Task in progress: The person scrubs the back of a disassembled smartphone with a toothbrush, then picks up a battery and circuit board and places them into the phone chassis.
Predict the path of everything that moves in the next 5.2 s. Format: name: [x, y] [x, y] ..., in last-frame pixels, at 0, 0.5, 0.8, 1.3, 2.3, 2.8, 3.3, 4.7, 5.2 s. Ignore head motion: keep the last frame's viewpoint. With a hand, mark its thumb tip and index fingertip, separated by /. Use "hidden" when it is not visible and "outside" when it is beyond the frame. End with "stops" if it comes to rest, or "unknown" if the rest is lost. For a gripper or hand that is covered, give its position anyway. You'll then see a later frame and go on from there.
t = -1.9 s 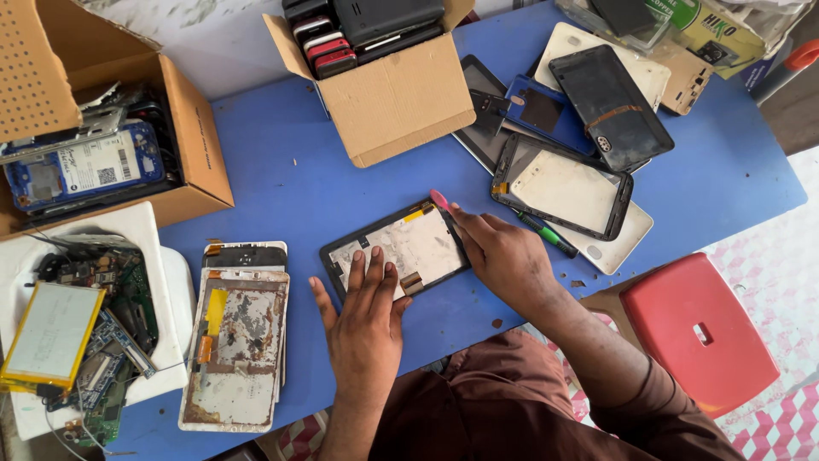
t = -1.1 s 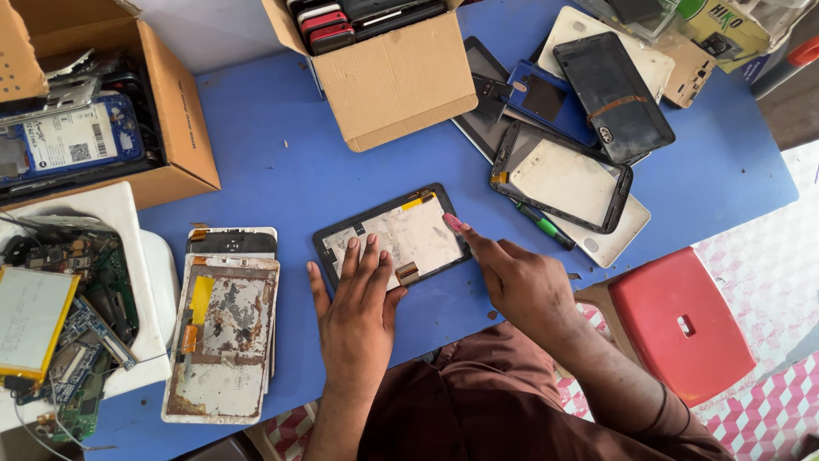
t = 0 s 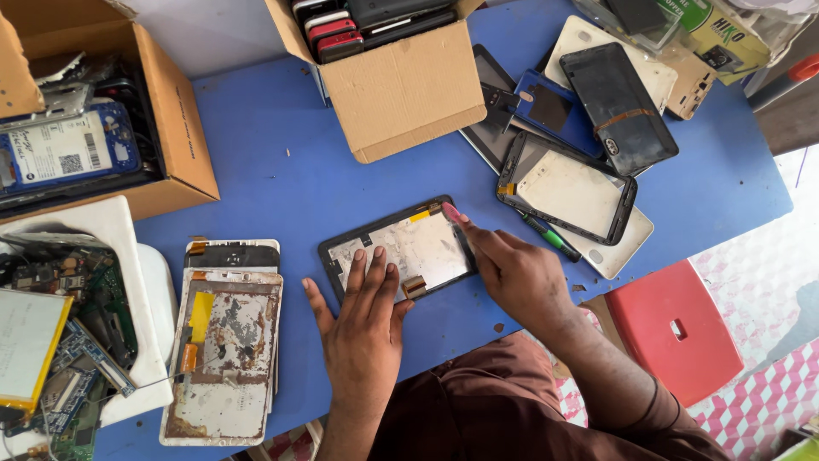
black-framed phone display with silver back: [397, 257] [397, 257] [397, 257] [397, 257] [397, 257] [397, 257] [397, 257] [397, 257] [398, 287]
pink toothbrush: [462, 222] [477, 224] [472, 229] [493, 242] [498, 252] [485, 265] [474, 273] [477, 219] [484, 222]
left hand: [411, 304]/[393, 271] [412, 302]/[393, 270] [410, 304]/[392, 270] [414, 305]/[392, 273] [413, 305]/[392, 273] [414, 304]/[391, 272] [415, 304]/[391, 270] [410, 312]/[396, 283] [385, 327]/[392, 305]
right hand: [480, 247]/[462, 216] [495, 250]/[481, 222] [486, 253]/[472, 225] [509, 268]/[496, 242] [513, 280]/[502, 249] [502, 291]/[491, 260] [492, 295]/[480, 266] [485, 242]/[475, 223] [500, 245]/[486, 219]

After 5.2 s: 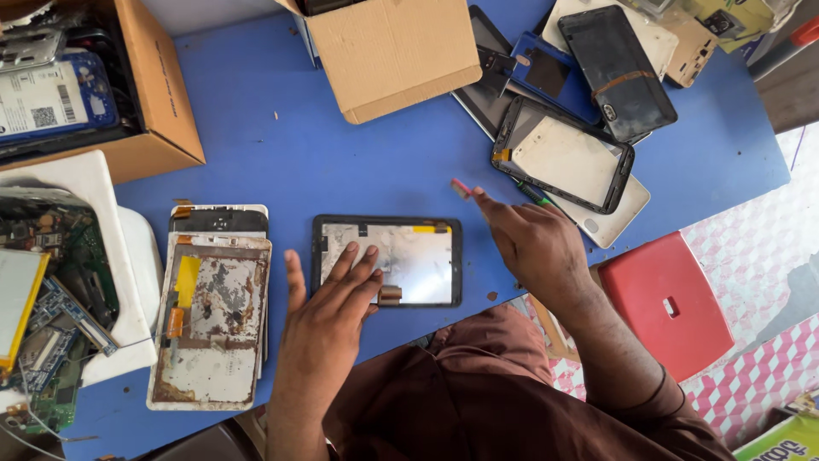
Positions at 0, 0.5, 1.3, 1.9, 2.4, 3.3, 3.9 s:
black-framed phone display with silver back: [386, 261] [396, 268] [394, 270] [394, 270] [395, 251] [395, 240] [392, 238]
pink toothbrush: [475, 195] [427, 210] [366, 215] [491, 226] [479, 265] [463, 250] [470, 251]
left hand: [373, 301]/[380, 278] [369, 308]/[383, 289] [378, 316]/[386, 288] [378, 314]/[377, 274] [390, 306]/[361, 253] [414, 324]/[350, 244] [408, 316]/[347, 244]
right hand: [491, 219]/[477, 192] [460, 220]/[430, 208] [401, 230]/[369, 216] [509, 235]/[493, 227] [502, 286]/[491, 265] [489, 256]/[464, 249] [504, 255]/[477, 247]

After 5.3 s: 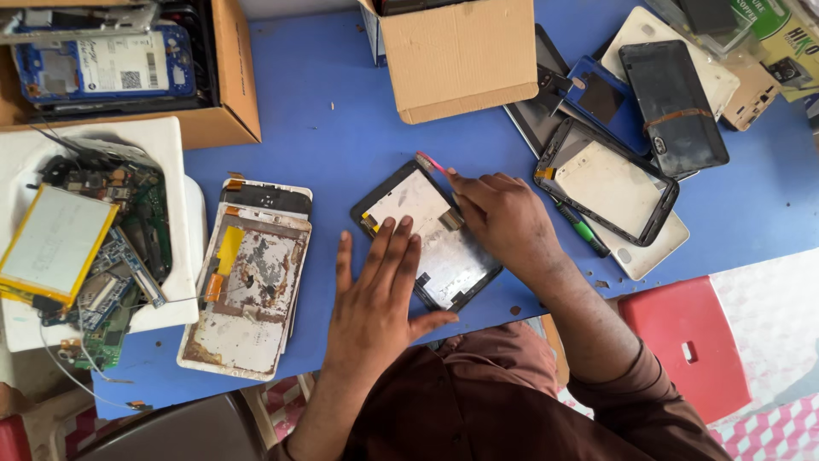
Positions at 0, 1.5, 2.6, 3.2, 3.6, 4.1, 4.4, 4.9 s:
pink toothbrush: [448, 172] [472, 198] [516, 245] [508, 248] [506, 253] [513, 255] [521, 257] [515, 254]
left hand: [459, 324]/[412, 240] [453, 309]/[414, 236] [454, 313]/[415, 237] [451, 313]/[413, 236] [449, 314]/[413, 235] [451, 310]/[414, 233] stops
right hand: [457, 199]/[450, 174] [485, 228]/[478, 204] [527, 273]/[519, 253] [514, 280]/[510, 253] [517, 279]/[517, 267] [521, 274]/[523, 268] [534, 285]/[525, 264] [529, 281]/[517, 260]

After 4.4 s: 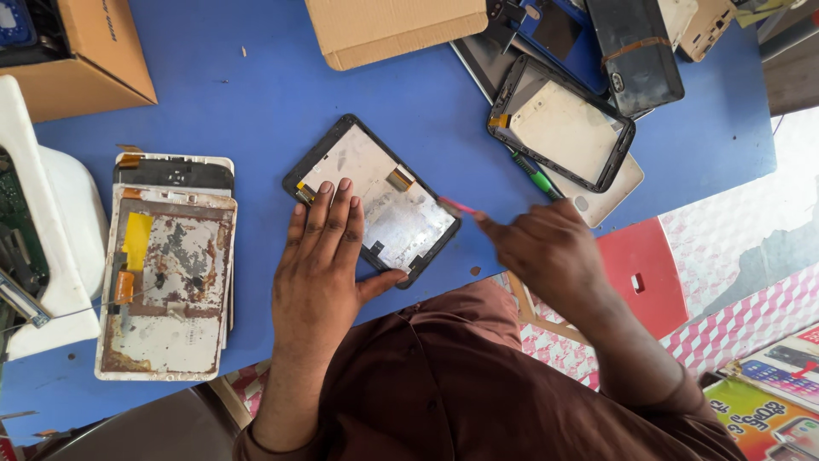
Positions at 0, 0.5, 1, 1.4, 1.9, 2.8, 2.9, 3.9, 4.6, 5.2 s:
black-framed phone display with silver back: [372, 201] [372, 201] [372, 201] [372, 201] [372, 201] [372, 201] [372, 201] [372, 201] [372, 201] [359, 184]
pink toothbrush: [476, 214] [470, 211] [466, 207] [461, 198] [460, 195] [466, 205] [480, 219] [463, 248] [457, 278] [479, 222]
left hand: [408, 276]/[357, 199] [410, 277]/[359, 200] [408, 274]/[357, 199] [410, 272]/[356, 196] [406, 275]/[354, 198] [406, 272]/[353, 197] [408, 273]/[352, 198] [415, 278]/[337, 193] [417, 299]/[334, 189] [403, 282]/[401, 232]
right hand: [492, 241]/[481, 220] [487, 238]/[473, 217] [473, 226]/[472, 218] [471, 215]/[478, 218] [473, 216]/[470, 211] [475, 231]/[474, 225] [489, 245]/[490, 234] [478, 276]/[467, 257] [469, 278]/[442, 268] [481, 223]/[450, 216]

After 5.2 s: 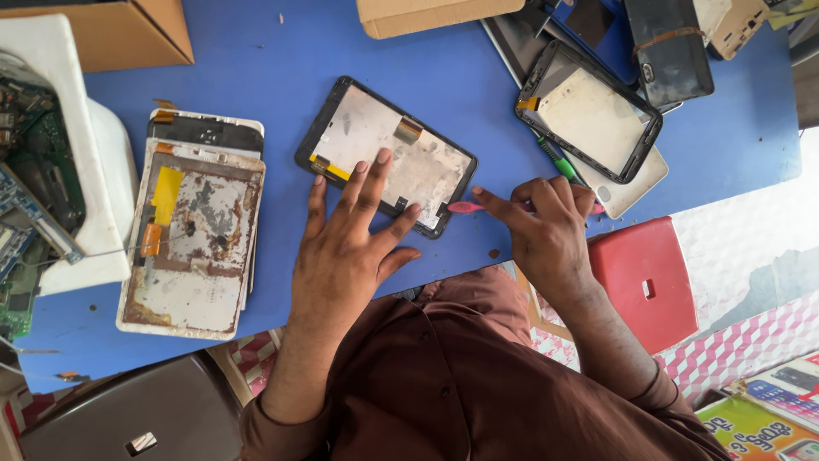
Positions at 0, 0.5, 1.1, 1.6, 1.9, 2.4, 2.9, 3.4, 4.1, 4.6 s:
pink toothbrush: [502, 206] [494, 216] [516, 192] [524, 192] [524, 192] [527, 195] [515, 199] [519, 198] [488, 234] [476, 253]
left hand: [422, 260]/[425, 209] [422, 259]/[401, 218] [419, 257]/[397, 219] [418, 258]/[398, 220] [418, 259]/[397, 222] [419, 257]/[398, 223] [418, 258]/[396, 222] [415, 257]/[397, 226] [412, 254]/[412, 219] [411, 251]/[408, 222]
right hand: [503, 207]/[473, 197] [494, 209]/[460, 201] [520, 195]/[491, 182] [507, 205]/[498, 189] [504, 204]/[497, 184] [520, 200]/[503, 188] [506, 204]/[491, 191] [516, 191]/[496, 185] [490, 236]/[478, 223] [490, 249]/[463, 248]

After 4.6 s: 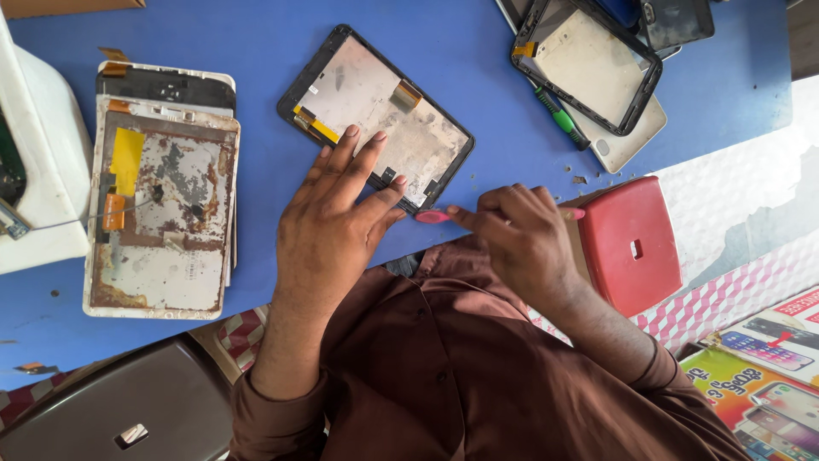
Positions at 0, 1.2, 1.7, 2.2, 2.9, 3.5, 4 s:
pink toothbrush: [473, 215] [510, 150] [480, 168] [455, 144] [465, 146] [484, 176] [475, 174]
left hand: [405, 217]/[401, 185] [414, 220]/[379, 206] stops
right hand: [488, 210]/[459, 210] [508, 158]/[494, 145] [485, 187]/[477, 162] [467, 172]/[455, 145] [480, 177]/[468, 147] [501, 196]/[488, 172] [491, 200]/[475, 165]

